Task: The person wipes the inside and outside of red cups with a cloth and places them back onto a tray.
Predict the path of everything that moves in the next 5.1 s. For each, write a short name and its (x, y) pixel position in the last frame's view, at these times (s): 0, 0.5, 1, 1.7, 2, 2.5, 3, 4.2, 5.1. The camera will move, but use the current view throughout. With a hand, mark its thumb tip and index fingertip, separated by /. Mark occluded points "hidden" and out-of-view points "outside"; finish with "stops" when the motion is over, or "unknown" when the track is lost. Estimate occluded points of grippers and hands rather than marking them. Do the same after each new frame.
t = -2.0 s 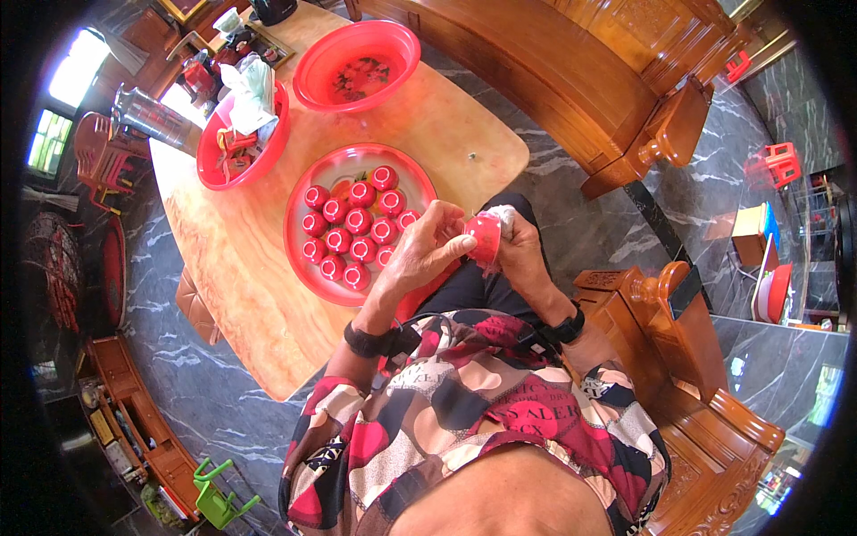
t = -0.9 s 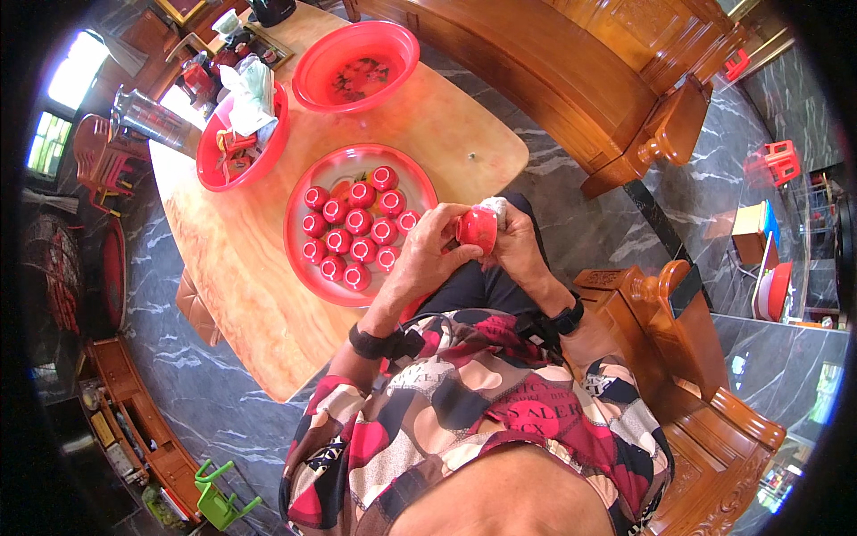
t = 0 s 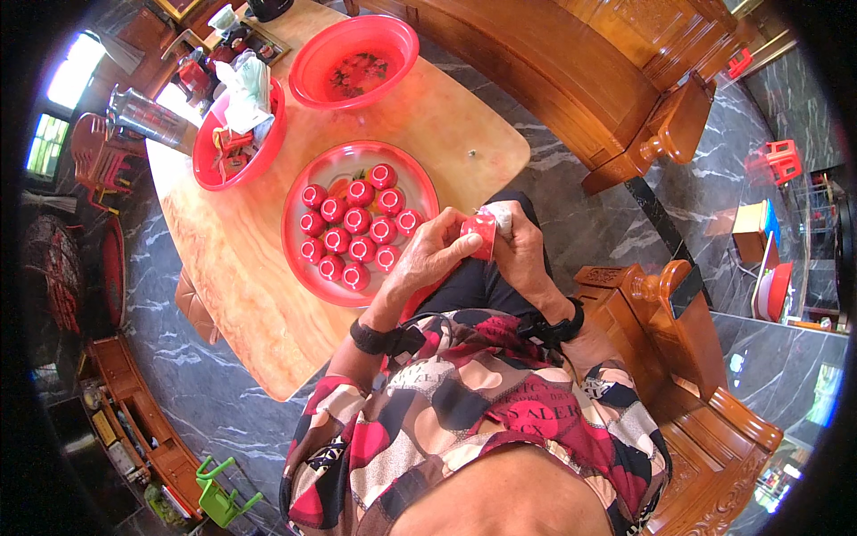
white and pink cloth: (498, 217) (479, 227) (497, 209) (493, 221) (477, 237) (498, 210) (498, 219) (502, 216) (485, 239)
left hand: (480, 238)/(471, 230) (460, 226)/(468, 241) (479, 250)/(471, 211) (480, 239)/(472, 232) (460, 225)/(467, 245) (483, 251)/(474, 218) (477, 246)/(466, 219) (479, 252)/(467, 212) (451, 217)/(462, 227)
right hand: (484, 225)/(487, 216) (476, 237)/(475, 206) (480, 222)/(480, 218) (486, 226)/(490, 210) (478, 241)/(477, 213) (474, 226)/(480, 221) (477, 226)/(477, 224) (487, 222)/(481, 220) (477, 250)/(485, 219)

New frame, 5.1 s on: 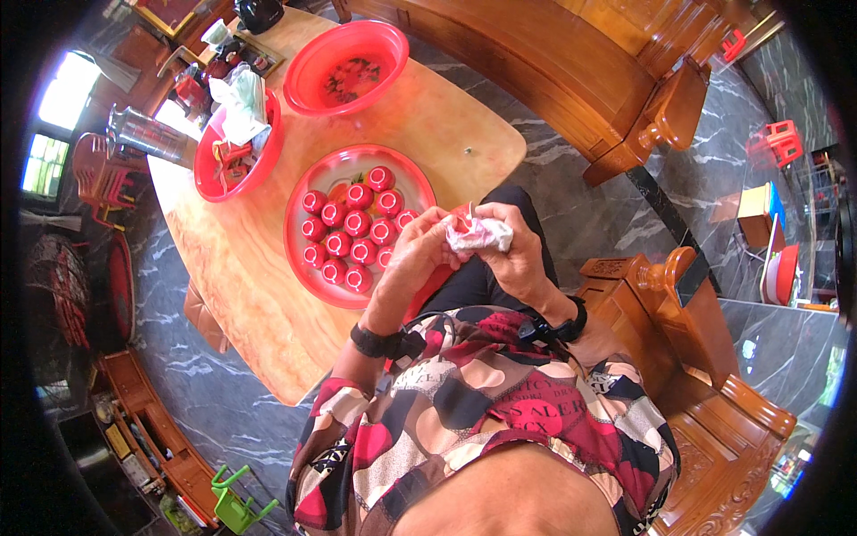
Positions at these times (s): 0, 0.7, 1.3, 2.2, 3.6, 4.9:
small red cup: (461, 226) (467, 246) (474, 234) (465, 245) (460, 247) (462, 233)
white and pink cloth: (481, 234) (486, 228) (490, 268) (477, 233) (472, 242) (490, 222)
left hand: (447, 214)/(458, 224) (452, 223)/(465, 237) (473, 253)/(466, 212) (454, 223)/(469, 244) (456, 224)/(463, 246) (461, 240)/(468, 222)
right hand: (473, 245)/(480, 214) (480, 241)/(479, 208) (472, 237)/(466, 243) (474, 237)/(472, 209) (472, 240)/(470, 209) (478, 223)/(483, 205)

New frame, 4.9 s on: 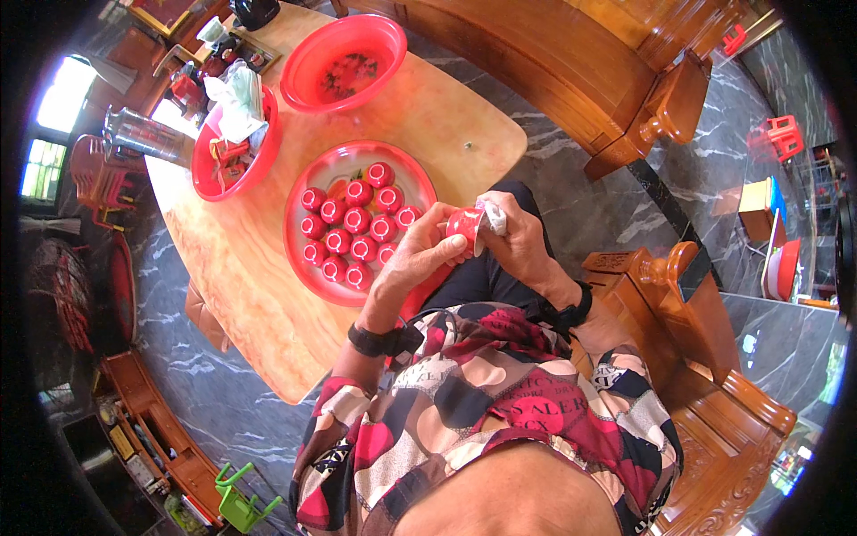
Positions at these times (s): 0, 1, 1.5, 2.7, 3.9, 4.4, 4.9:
small red cup: (463, 230) (336, 175) (342, 184) (329, 189) stops
white and pink cloth: (491, 218) (442, 243) (468, 210) (443, 219) (459, 171) (495, 84) (444, 45)
left hand: (462, 238)/(469, 219) (340, 187)/(324, 164) (336, 196)/(335, 172) (379, 258)/(372, 252) (478, 176)/(468, 177) (476, 102)/(467, 107) (521, 85)/(511, 93)
right hand: (479, 220)/(484, 202) (455, 211)/(437, 224) (458, 192)/(455, 195) (426, 204)/(426, 201) (447, 173)/(453, 171) (487, 72)/(485, 72) (430, 38)/(424, 39)

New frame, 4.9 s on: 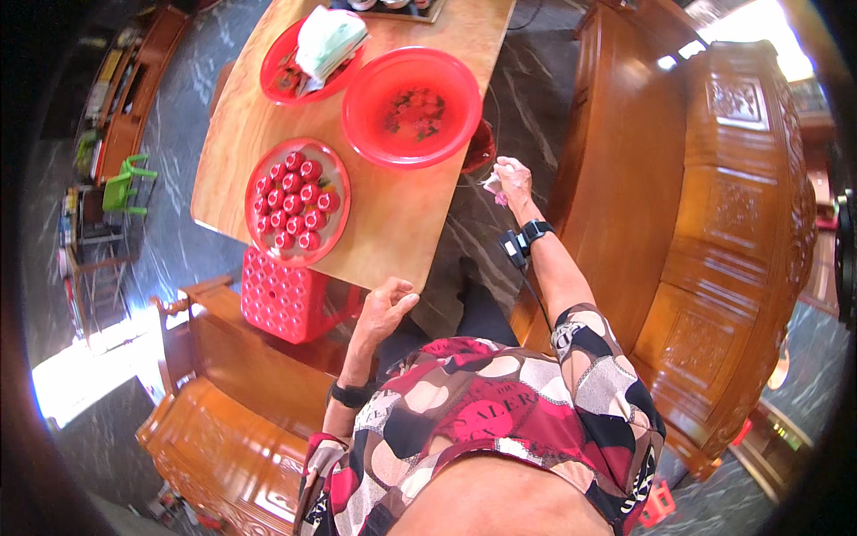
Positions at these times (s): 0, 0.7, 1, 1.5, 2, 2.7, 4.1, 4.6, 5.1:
white and pink cloth: (495, 184) (416, 267) (303, 362) (278, 407) (241, 420) (196, 408) (171, 221) (267, 241) (282, 267)
left hand: (413, 297)/(411, 288) (361, 345)/(355, 336) (318, 375)/(310, 368) (277, 408)/(281, 410) (240, 423)/(245, 425) (204, 415)/(206, 417) (140, 212)/(141, 215) (185, 192)/(185, 196) (229, 189)/(228, 195)
right hand: (495, 167)/(497, 160) (408, 243)/(401, 249) (309, 368)/(292, 353) (276, 417)/(280, 412) (239, 427)/(235, 418) (191, 409)/(193, 411) (170, 202)/(172, 202) (282, 231)/(272, 236) (294, 247)/(290, 258)

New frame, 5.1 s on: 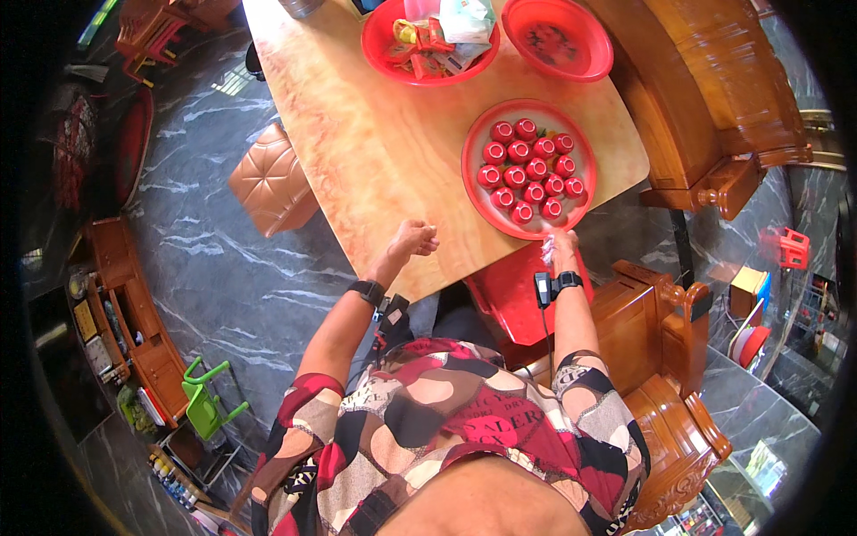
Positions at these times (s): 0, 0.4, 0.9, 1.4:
white and pink cloth: (549, 249) (473, 273) (535, 276) (539, 253)
round red tray: (529, 169) (494, 184) (484, 197) (484, 198)
left hand: (436, 226)/(435, 235) (407, 230)/(408, 235) (410, 208)/(401, 200) (415, 211)/(407, 207)
right hand: (546, 222)/(552, 233) (478, 250)/(479, 255) (539, 253)/(539, 261) (520, 240)/(543, 243)

